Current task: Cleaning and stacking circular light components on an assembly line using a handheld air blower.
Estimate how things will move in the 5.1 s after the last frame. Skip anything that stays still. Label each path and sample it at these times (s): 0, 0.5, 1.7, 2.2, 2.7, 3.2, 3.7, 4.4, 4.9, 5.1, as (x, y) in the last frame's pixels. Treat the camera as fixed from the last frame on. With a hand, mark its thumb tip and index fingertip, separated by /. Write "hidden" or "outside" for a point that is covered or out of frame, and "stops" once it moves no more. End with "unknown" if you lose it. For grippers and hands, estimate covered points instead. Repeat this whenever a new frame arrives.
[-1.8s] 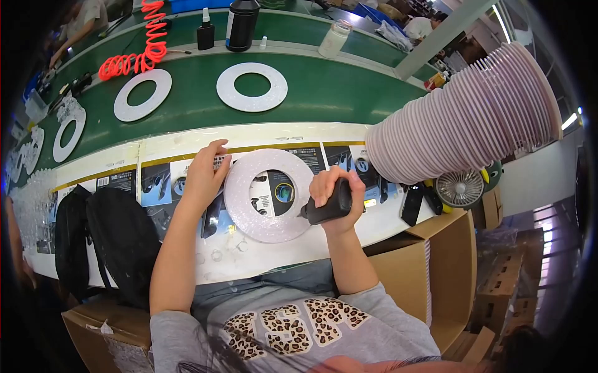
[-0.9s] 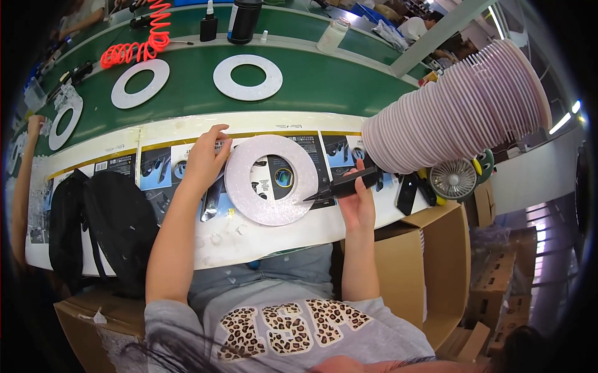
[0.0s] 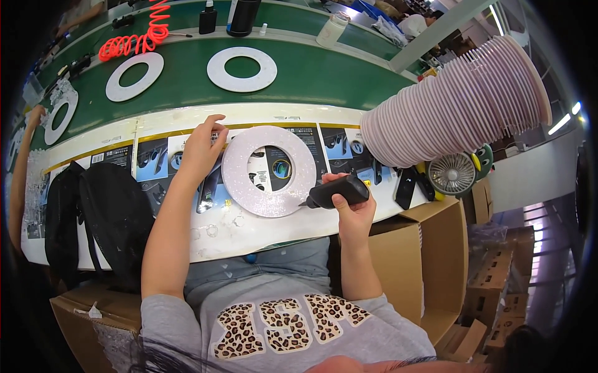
black squeeze bottle with nozzle: (337, 192) (336, 192) (313, 199) (310, 182) (306, 181) (321, 171) (336, 163) (360, 161) (330, 120) (330, 123)
white plastic ring: (269, 172) (269, 172) (269, 172) (269, 172) (269, 172) (269, 172) (263, 172) (318, 87) stops
right hand: (331, 195)/(339, 175) (330, 195)/(338, 175) (302, 206)/(310, 182) (301, 188)/(309, 164) (295, 185)/(303, 164) (327, 165)/(326, 152) (352, 158)/(343, 147) (382, 156)/(370, 146) (358, 101)/(343, 106) (359, 103)/(341, 110)

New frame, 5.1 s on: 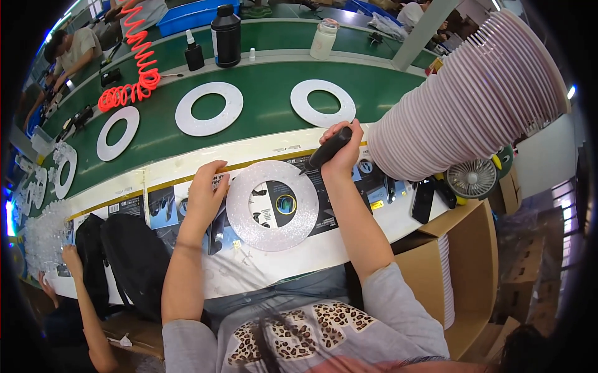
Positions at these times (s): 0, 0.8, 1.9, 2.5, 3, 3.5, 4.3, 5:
black squeeze bottle with nozzle: (330, 148) (329, 151) (313, 140) (314, 145) (312, 156) (312, 156) (305, 153) (322, 147)
right hand: (358, 121)/(339, 132) (356, 126)/(335, 139) (335, 110)/(317, 125) (337, 113)/(319, 128) (333, 123)/(315, 142) (332, 123)/(314, 143) (329, 123)/(308, 140) (357, 123)/(336, 131)

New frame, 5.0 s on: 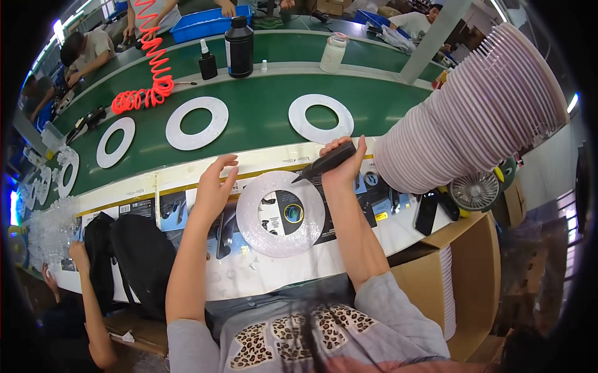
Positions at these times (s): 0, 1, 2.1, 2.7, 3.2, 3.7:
black squeeze bottle with nozzle: (330, 159) (344, 146) (296, 163) (290, 164) (289, 164) (299, 160)
white plastic ring: (320, 118) (327, 91) (262, 102) stops
left hand: (235, 170)/(233, 159) (291, 119)/(302, 100) (221, 181)/(215, 165) unknown
right hand: (364, 137)/(344, 144) (365, 132)/(351, 129) (293, 155)/(298, 149) (286, 159)/(295, 157) (283, 160)/(293, 159) (296, 152)/(303, 152)

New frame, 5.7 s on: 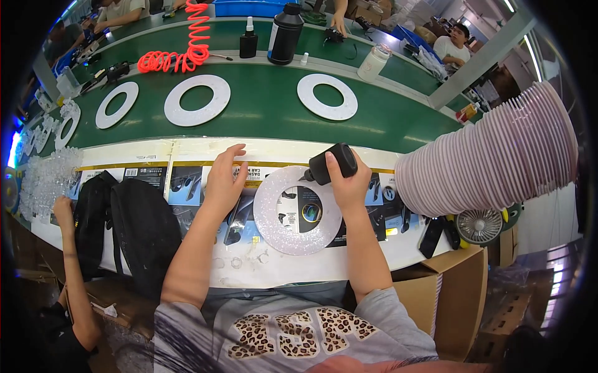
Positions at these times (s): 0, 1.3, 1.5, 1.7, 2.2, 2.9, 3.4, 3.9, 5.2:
black squeeze bottle with nozzle: (331, 164) (320, 166) (328, 164) (351, 163) (368, 204) (366, 204) (382, 213) (380, 213) (373, 229)
right hand: (329, 154)/(333, 157) (316, 158)/(322, 161) (326, 155)/(332, 157) (350, 152)/(355, 154) (371, 194)/(372, 196) (369, 194)/(370, 195) (387, 201)/(386, 203) (384, 203)/(383, 205) (376, 221)/(375, 223)

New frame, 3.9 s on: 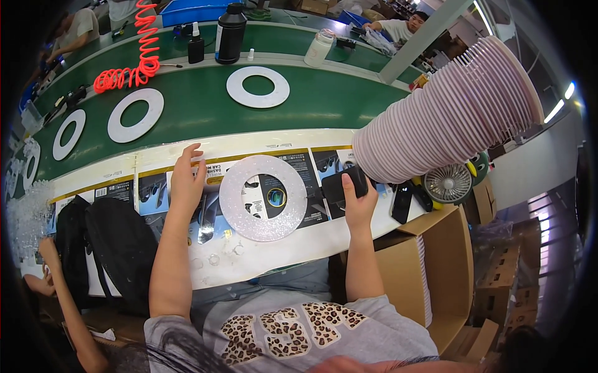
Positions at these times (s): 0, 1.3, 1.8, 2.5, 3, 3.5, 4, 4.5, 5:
black squeeze bottle with nozzle: (343, 186) (339, 202) (339, 203) (324, 201) (325, 201) (337, 193) (352, 183) (362, 186) (348, 184)
white plastic ring: (263, 198) (263, 198) (263, 198) (263, 198) (263, 198) (263, 198) (262, 189) (336, 99) (328, 100)
left hand: (201, 161)/(198, 145) (201, 162)/(198, 145) (201, 162)/(198, 145) (202, 162)/(199, 145) (201, 162)/(198, 145) (224, 178)/(218, 151) (257, 232)/(269, 207) (330, 102)/(342, 78) (532, 116)/(528, 81)
right hand: (345, 176)/(345, 178) (340, 193)/(340, 197) (339, 194)/(341, 197) (323, 193)/(325, 194) (325, 191)/(326, 195) (350, 181)/(342, 189) (368, 179)/(353, 182) (378, 183)/(364, 183) (366, 179)/(349, 186)

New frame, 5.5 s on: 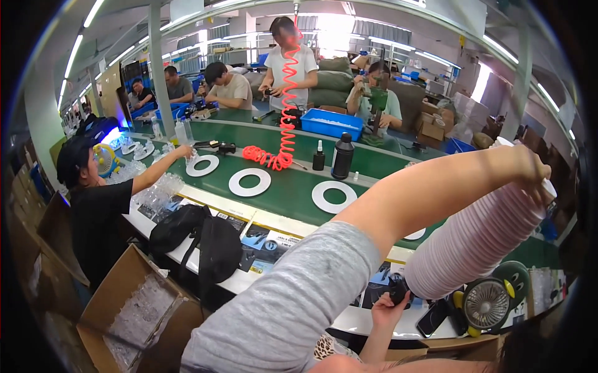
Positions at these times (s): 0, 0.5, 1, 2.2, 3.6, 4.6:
black squeeze bottle with nozzle: (397, 288) (398, 289) (401, 285) (358, 243) stops
small stack of white rings: (525, 170) (521, 125) (335, 241) (322, 268) stops
left hand: (536, 215)/(540, 178) (535, 176)/(535, 133) (322, 276)/(343, 258) (300, 238)/(302, 235) stops
right hand: (410, 290)/(396, 295) (412, 293)/(398, 296) (415, 286)/(402, 284) (358, 237)/(363, 240) stops

